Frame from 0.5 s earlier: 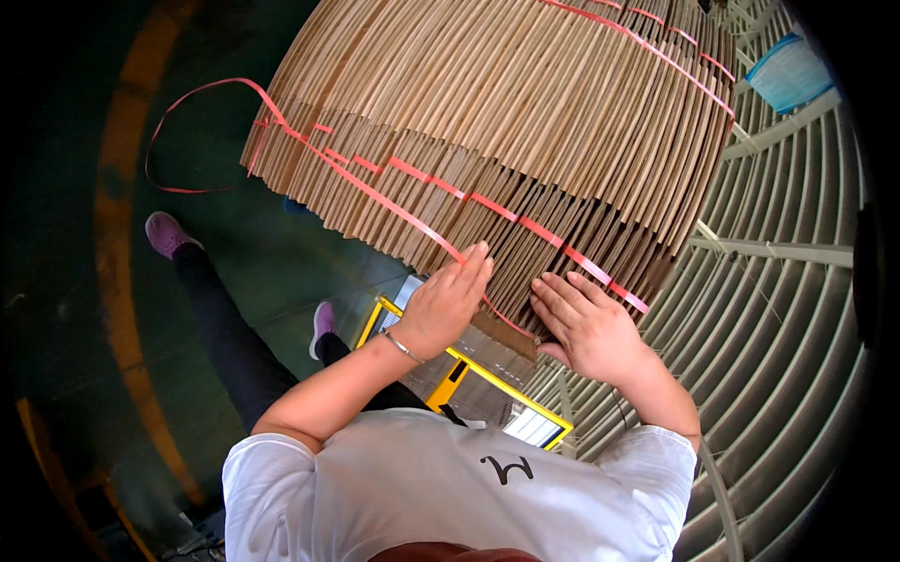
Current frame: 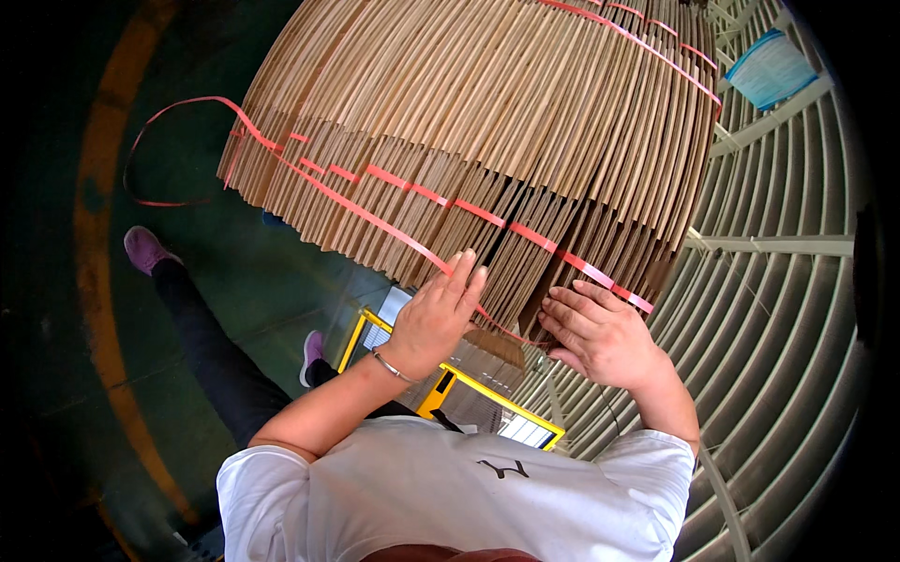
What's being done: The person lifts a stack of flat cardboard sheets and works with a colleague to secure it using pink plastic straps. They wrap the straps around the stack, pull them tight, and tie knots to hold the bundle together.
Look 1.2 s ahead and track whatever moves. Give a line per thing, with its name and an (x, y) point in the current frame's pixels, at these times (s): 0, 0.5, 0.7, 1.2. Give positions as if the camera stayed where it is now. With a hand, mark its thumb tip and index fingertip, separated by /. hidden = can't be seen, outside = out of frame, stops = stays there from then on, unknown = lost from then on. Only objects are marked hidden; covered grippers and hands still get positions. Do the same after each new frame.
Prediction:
long pink plastic strap: (345, 201) (343, 195) (341, 195) (306, 170)
left hand: (462, 312)/(480, 270) (449, 296)/(471, 265) (450, 299)/(472, 267) (454, 265)/(451, 259)
right hand: (558, 354)/(553, 317) (560, 353)/(556, 321) (557, 349)/(553, 319) (557, 335)/(543, 311)

